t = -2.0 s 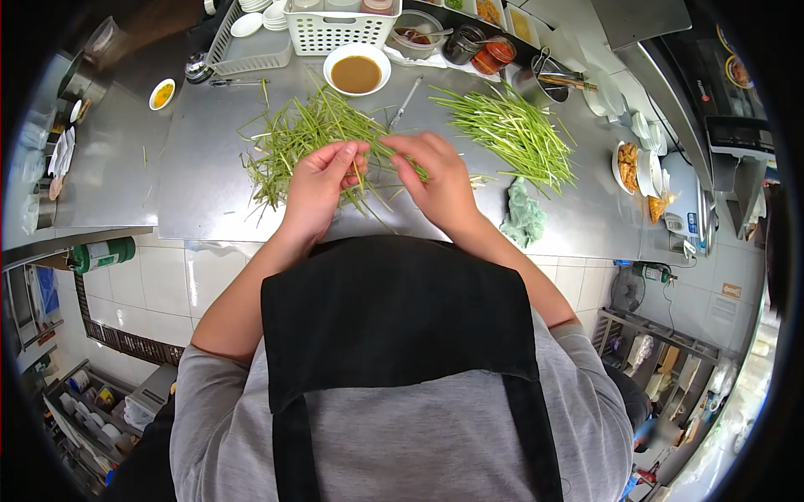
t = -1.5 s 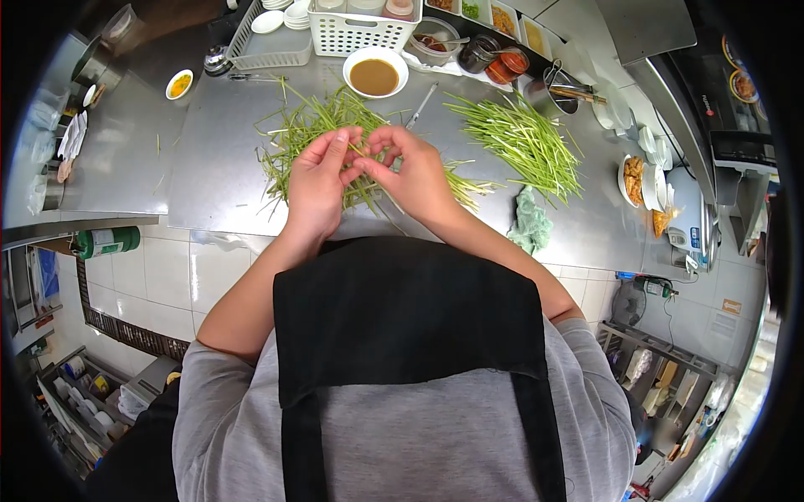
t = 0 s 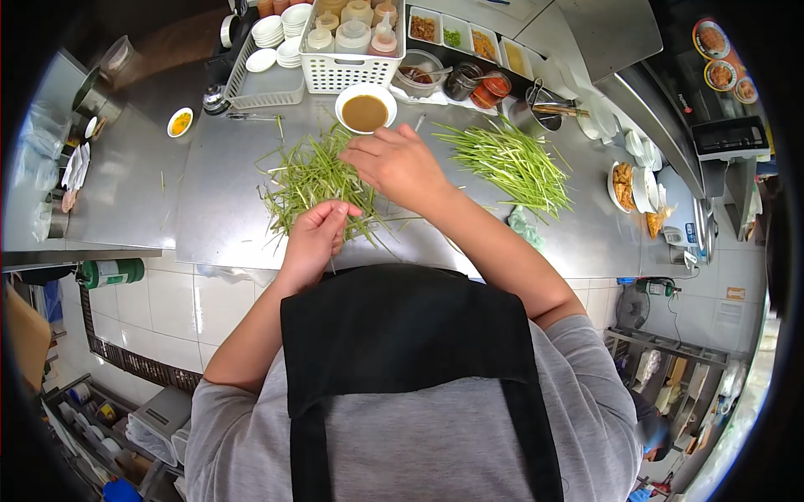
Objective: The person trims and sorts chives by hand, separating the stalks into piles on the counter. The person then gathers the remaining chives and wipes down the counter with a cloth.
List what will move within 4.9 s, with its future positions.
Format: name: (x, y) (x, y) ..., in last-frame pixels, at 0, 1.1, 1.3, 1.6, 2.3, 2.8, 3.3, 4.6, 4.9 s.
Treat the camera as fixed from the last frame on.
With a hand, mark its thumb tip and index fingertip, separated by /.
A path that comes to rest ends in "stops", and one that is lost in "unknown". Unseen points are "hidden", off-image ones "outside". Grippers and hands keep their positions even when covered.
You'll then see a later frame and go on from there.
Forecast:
green chive stalk: hidden hidden hidden hidden (414, 154) (470, 151) (472, 183) (461, 143) (370, 155)
left hand: (342, 205)/(357, 214) (312, 181)/(311, 159) (305, 182)/(302, 162) (316, 183)/(311, 160) (367, 196)/(373, 183) (390, 188)/(394, 190) (375, 183)/(380, 184) (402, 187)/(408, 184) (356, 175)/(361, 173)
right hand: (365, 169)/(346, 156) (506, 157)/(502, 148) (503, 165)/(503, 157) (419, 199)/(422, 198) (425, 179)/(422, 178) (472, 157)/(468, 153) (472, 176)/(468, 175) (443, 165)/(436, 162) (447, 151)/(440, 144)

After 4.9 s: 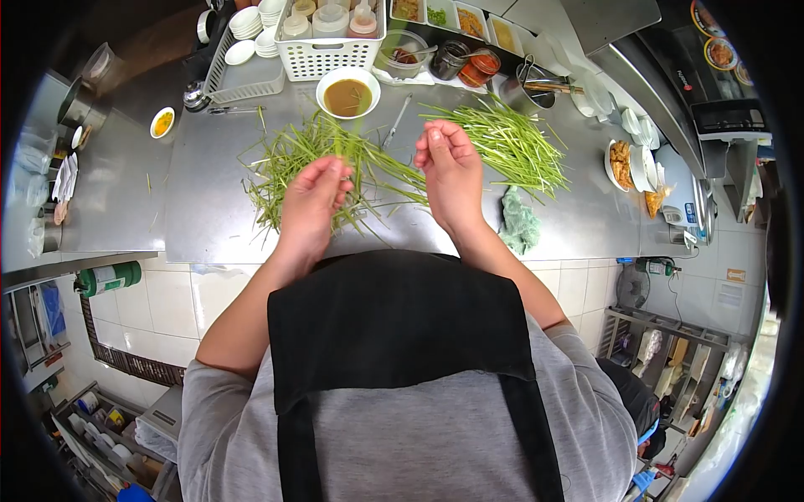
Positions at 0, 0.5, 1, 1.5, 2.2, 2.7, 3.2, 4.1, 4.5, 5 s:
green chive stalk: (350, 141) (315, 126) (331, 160) (269, 152) hidden hidden hidden hidden hidden hidden
green chive stalk: hidden hidden hidden hidden hidden (412, 173) (400, 174) (359, 142) (404, 144) (287, 142)
left hand: (337, 163)/(343, 160) (297, 175)/(301, 173) (324, 186)/(329, 183) (286, 173)/(289, 169) (288, 167)/(289, 160) (306, 174)/(304, 162) (392, 185)/(399, 184) (368, 163)/(383, 157) (340, 153)/(353, 142) (291, 150)/(306, 149)
right hand: (432, 132)/(424, 125) (368, 136)/(359, 102) (354, 125)/(338, 114) (344, 162)/(342, 152) (558, 150)/(568, 142) (445, 189)/(446, 185) (421, 187)/(420, 190) (389, 205)/(387, 206) (405, 166)/(395, 169) (333, 187)/(330, 190)

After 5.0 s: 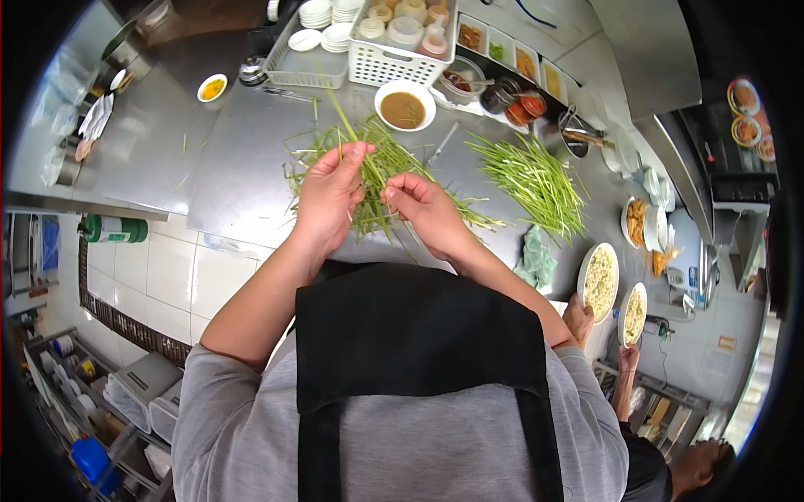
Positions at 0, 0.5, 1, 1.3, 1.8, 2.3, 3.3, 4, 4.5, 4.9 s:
green chive stalk: (352, 138) (259, 137) (257, 168) (266, 179) (254, 199) hidden hidden hidden hidden hidden
left hand: (356, 146)/(368, 149) (269, 168)/(283, 164) (256, 208)/(268, 211) (260, 212)/(269, 216) (266, 210)/(272, 213) (262, 212)/(269, 222) (395, 203)/(407, 184) (362, 190)/(355, 167) (325, 183)/(322, 166) (416, 175)/(424, 177)
right hand: (385, 191)/(381, 193) (357, 167)/(340, 158) (274, 126)/(254, 118) (310, 155)/(301, 149) (253, 214)/(229, 192) (314, 166)/(306, 144) (551, 196)/(556, 186) (462, 229)/(461, 228) (460, 193)/(460, 188) (449, 194)/(440, 195)

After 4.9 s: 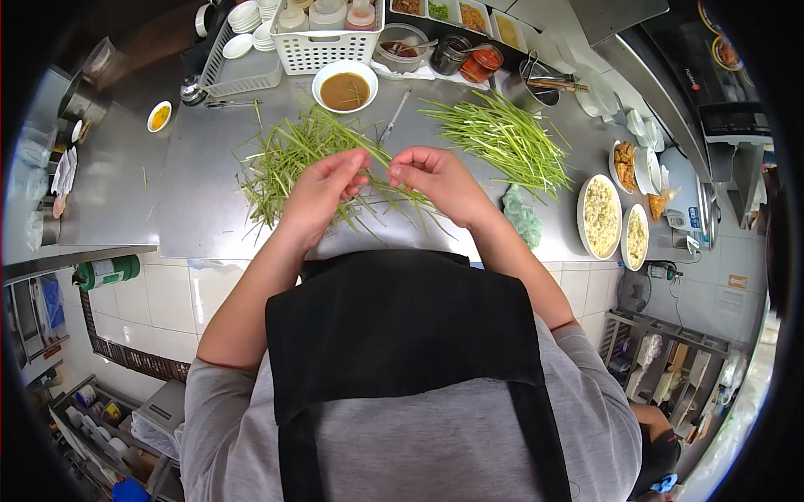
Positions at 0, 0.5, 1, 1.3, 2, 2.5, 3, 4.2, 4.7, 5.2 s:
green chive stalk: (377, 157) (358, 152) (373, 135) (383, 121) (401, 195) hidden hidden hidden hidden hidden
green chive stalk: hidden hidden hidden hidden hidden hidden (396, 175) (391, 186) (384, 204) (410, 190)
left hand: (357, 157)/(369, 157) (360, 164)/(363, 159) (378, 201)/(375, 199) (344, 183)/(344, 169) (343, 186)/(358, 182) (291, 174)/(282, 138) (306, 193)/(304, 159) (296, 143)/(302, 135) (361, 173)/(374, 157) (303, 144)/(307, 125)
right hand: (394, 170)/(387, 172) (393, 184)/(383, 177) (397, 174)/(386, 168) (403, 171)/(392, 166) (444, 213)/(437, 210) (447, 189)/(448, 184) (411, 204)/(412, 201) (420, 210)/(414, 194) (418, 227)/(404, 212) (443, 206)/(435, 194)

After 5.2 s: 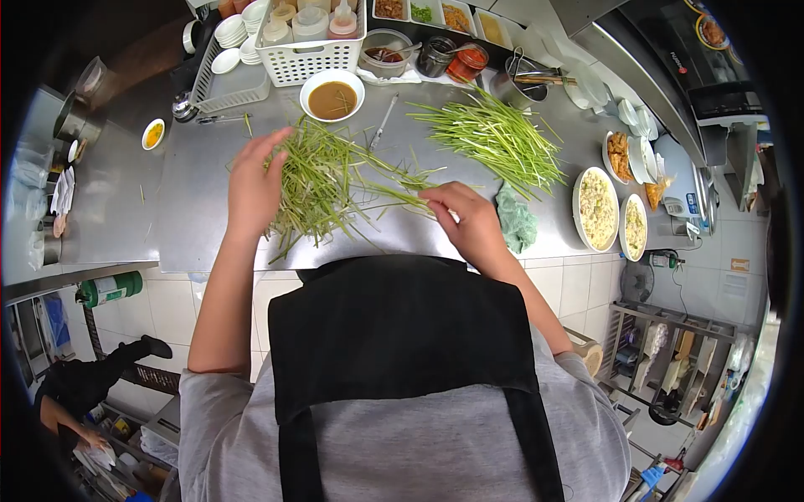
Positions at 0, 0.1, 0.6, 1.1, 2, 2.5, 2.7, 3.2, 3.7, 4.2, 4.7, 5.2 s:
green chive stalk: hidden hidden hidden hidden (398, 171) (412, 148) (418, 153) (431, 150) hidden hidden hidden hidden
green chive stalk: hidden hidden hidden hidden hidden hidden hidden hidden hidden (414, 179) (401, 181) (478, 117)
left hand: (292, 155)/(295, 136) (280, 157)/(281, 127) (317, 155)/(329, 150) (301, 189)/(283, 139) (365, 163)/(377, 152) (403, 181)/(411, 176) (401, 177)/(412, 183) (357, 173)/(369, 174) (301, 177)/(295, 155) (372, 206)/(374, 199) (404, 206)/(411, 177) (382, 221)/(377, 219)
right hand: (433, 208)/(424, 197) (440, 200)/(434, 188) (489, 174)/(482, 161) (409, 199)/(412, 199) (421, 184)/(416, 182) (412, 153)/(408, 151) (425, 148)/(416, 147) (450, 138)/(443, 137) (423, 204)/(417, 198) (427, 179)/(421, 179) (417, 206)/(404, 192) (463, 173)/(454, 157)

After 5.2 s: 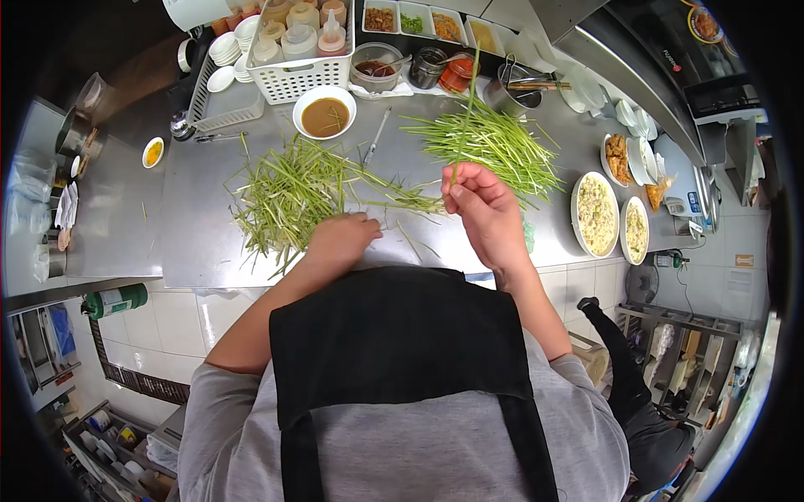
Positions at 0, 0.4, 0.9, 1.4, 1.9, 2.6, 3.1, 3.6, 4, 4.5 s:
green chive stalk: (464, 132) (408, 183) (377, 185) (350, 184) (378, 187) hidden hidden hidden hidden hidden
green chive stalk: hidden hidden hidden hidden hidden hidden (403, 179) (404, 195) (424, 193) (411, 189)
left hand: (376, 237)/(371, 234) (386, 209)/(387, 192) (339, 168)/(369, 167) (320, 178)/(348, 170) (321, 177)/(338, 174) (274, 197)/(279, 145) (267, 191)/(276, 186) (337, 190)/(357, 171) (367, 210)/(371, 199) (366, 199)/(360, 186)
right hand: (450, 190)/(441, 174) (420, 210)/(408, 184) (400, 211)/(391, 206) (357, 173)/(343, 177) (397, 203)/(392, 212) (428, 214)/(428, 210) (424, 204)/(426, 202) (429, 209)/(428, 204) (469, 195)/(471, 190) (442, 198)/(443, 196)

